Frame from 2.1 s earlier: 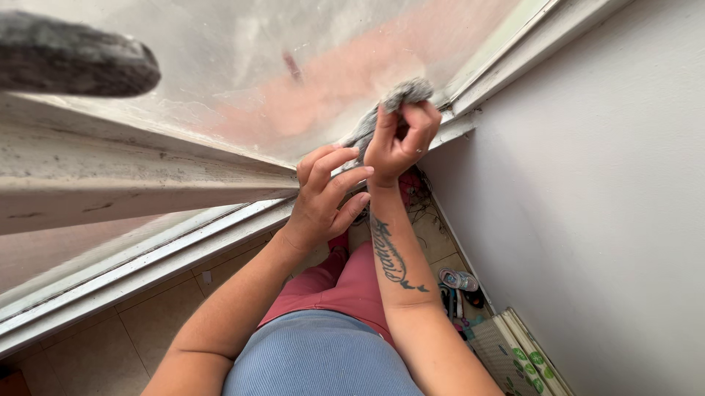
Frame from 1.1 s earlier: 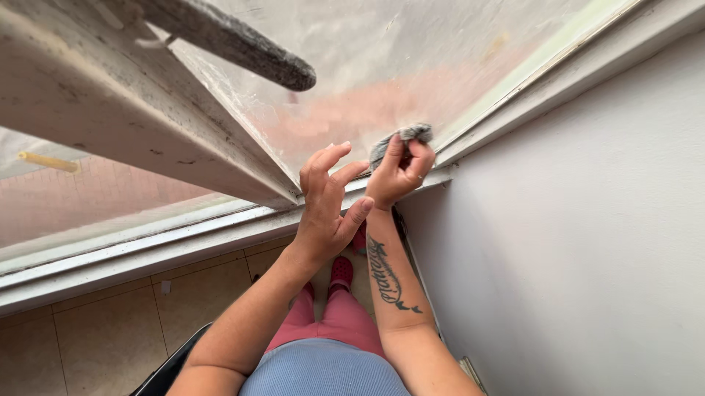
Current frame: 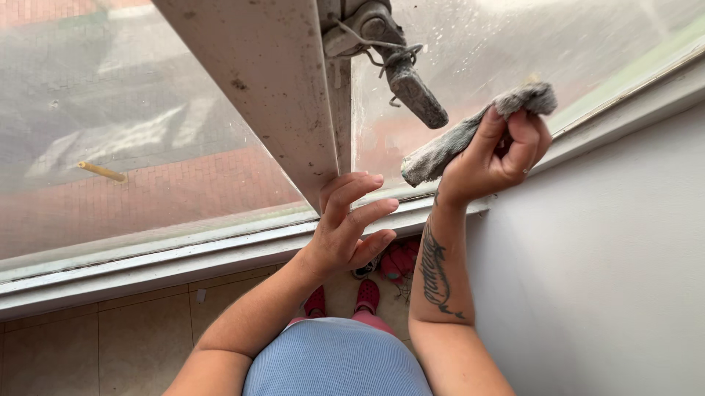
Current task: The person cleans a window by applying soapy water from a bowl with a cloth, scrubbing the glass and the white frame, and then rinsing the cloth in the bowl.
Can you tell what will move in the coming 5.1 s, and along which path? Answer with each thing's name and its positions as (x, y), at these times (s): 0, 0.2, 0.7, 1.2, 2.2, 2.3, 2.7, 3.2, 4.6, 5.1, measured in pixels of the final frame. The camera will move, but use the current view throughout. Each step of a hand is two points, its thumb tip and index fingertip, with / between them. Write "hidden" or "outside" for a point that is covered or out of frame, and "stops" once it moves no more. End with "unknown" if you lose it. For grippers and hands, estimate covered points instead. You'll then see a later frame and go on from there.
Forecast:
gray cleaning cloth: (474, 126) (400, 150) (369, 170) (370, 129) (354, 205) (355, 200) (356, 203) (367, 210) (398, 173) (456, 159)
left hand: (395, 232)/(393, 204) (389, 229)/(382, 198) (359, 225)/(350, 205) (341, 231)/(329, 209) (348, 246)/(346, 221) (351, 247)/(349, 222) (359, 251)/(360, 227) (365, 251)/(366, 225) (370, 241)/(372, 214) (371, 236)/(371, 210)
right hand: (492, 114)/(497, 115) (387, 156)/(392, 158) (358, 176)/(360, 177) (360, 143)/(365, 145) (355, 208)/(359, 204) (354, 204)/(359, 200) (359, 209)/(358, 205) (384, 201)/(384, 200) (391, 179)/(397, 179) (453, 161)/(458, 160)

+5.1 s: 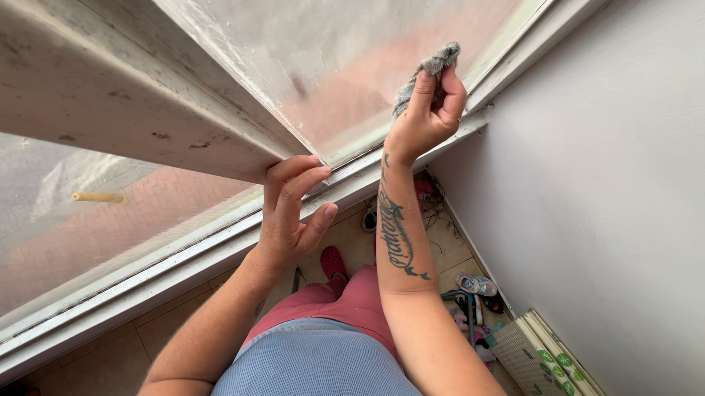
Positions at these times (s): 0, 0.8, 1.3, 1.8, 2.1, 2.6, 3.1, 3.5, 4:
gray cleaning cloth: (424, 73) (299, 69) outside outside (363, 9) outside outside (425, 43) outside
left hand: (335, 204)/(323, 172) (329, 198)/(308, 160) (369, 184)/(350, 144) (404, 150)/(388, 100) (415, 123)/(389, 76) (380, 138)/(358, 92) (386, 144)/(365, 91) (418, 128)/(401, 86) (497, 119)/(499, 89)
right hand: (421, 77)/(427, 74) (283, 102)/(294, 85) outside outside (336, 56)/(349, 23) outside outside (426, 24)/(438, 4) outside

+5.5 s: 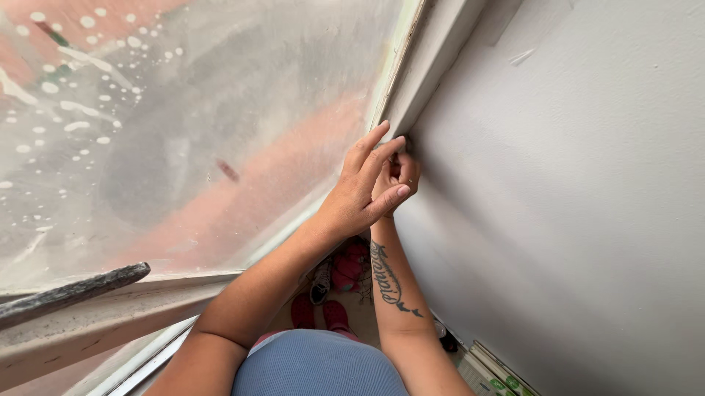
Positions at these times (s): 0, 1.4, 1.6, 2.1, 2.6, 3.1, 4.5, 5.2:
gray cleaning cloth: (404, 143) (377, 169) (358, 187) (376, 164) (345, 196) (326, 171) (275, 195) (232, 207)
left hand: (407, 190)/(402, 142) (379, 200)/(371, 172) (386, 208)/(371, 184) (381, 198)/(373, 167) (369, 217)/(355, 198) (335, 247)/(308, 211) (263, 283)/(235, 238) (163, 371)/(123, 324)
right hand: (386, 143)/(397, 146) (374, 167)/(381, 174) (368, 180)/(374, 188) (368, 185)/(361, 181) (347, 195)/(342, 206) (322, 179)/(322, 176) (264, 197)/(268, 183) (223, 203)/(228, 198)

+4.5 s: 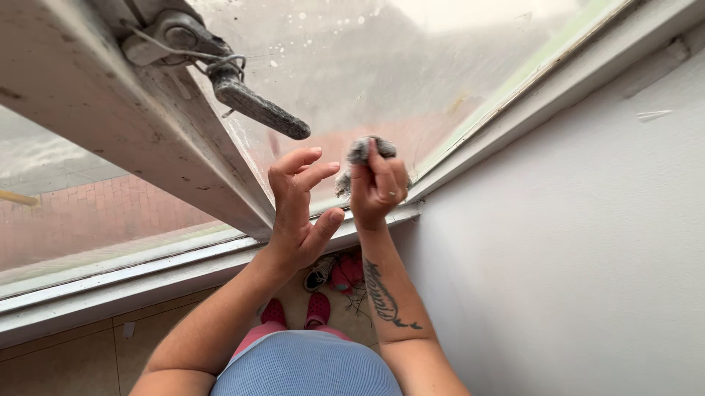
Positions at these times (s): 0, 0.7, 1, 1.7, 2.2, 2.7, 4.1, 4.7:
gray cleaning cloth: (366, 153) (335, 143) (253, 109) (239, 165) (226, 152) (231, 200) (286, 224) (254, 281)
left hand: (342, 212)/(332, 166) (246, 238)/(229, 187) (208, 250)/(189, 191) (173, 250)/(166, 181) (169, 240)/(168, 174) (130, 266)/(149, 203) (289, 250)/(282, 233) (256, 253)/(243, 231)
right hand: (355, 151)/(365, 141) (329, 136)/(337, 134) (254, 122)/(259, 105) (241, 138)/(251, 139) (235, 127)/(249, 108) (210, 206)/(206, 204) (285, 228)/(287, 219) (249, 237)/(249, 238)

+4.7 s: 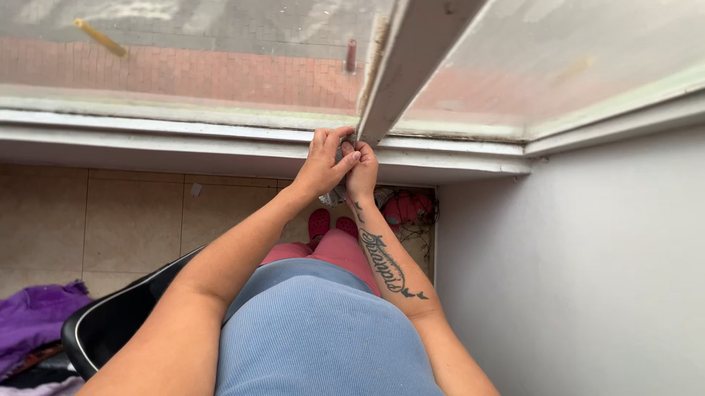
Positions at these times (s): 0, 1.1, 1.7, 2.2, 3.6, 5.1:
gray cleaning cloth: (339, 185) outside outside outside outside outside
left hand: (357, 156)/(350, 128) outside outside outside outside outside
right hand: (349, 139)/(346, 140) outside outside outside outside outside

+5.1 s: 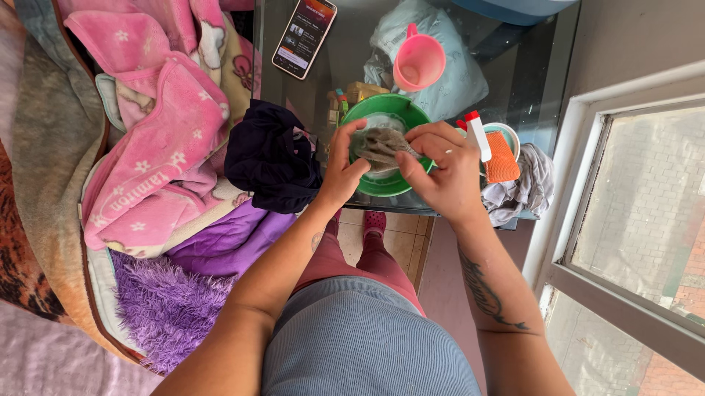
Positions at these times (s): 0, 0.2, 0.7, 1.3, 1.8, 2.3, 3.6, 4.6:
gray cleaning cloth: (382, 147) (379, 153) (373, 137) (398, 137) (392, 147) (390, 150) (401, 169) (386, 158)
left hand: (364, 164)/(364, 123) (362, 165)/(370, 134) (361, 165)/(364, 129) (404, 154)/(399, 134) (388, 154)/(384, 125) (372, 163)/(372, 143) (398, 152)/(422, 139) (376, 158)/(381, 139)
right hand: (401, 156)/(412, 151) (397, 151)/(406, 149) (367, 141)/(374, 136) (412, 138)/(419, 137) (410, 170)/(423, 157) (392, 168)/(394, 145) (394, 163)/(386, 152) (386, 165)/(388, 147)

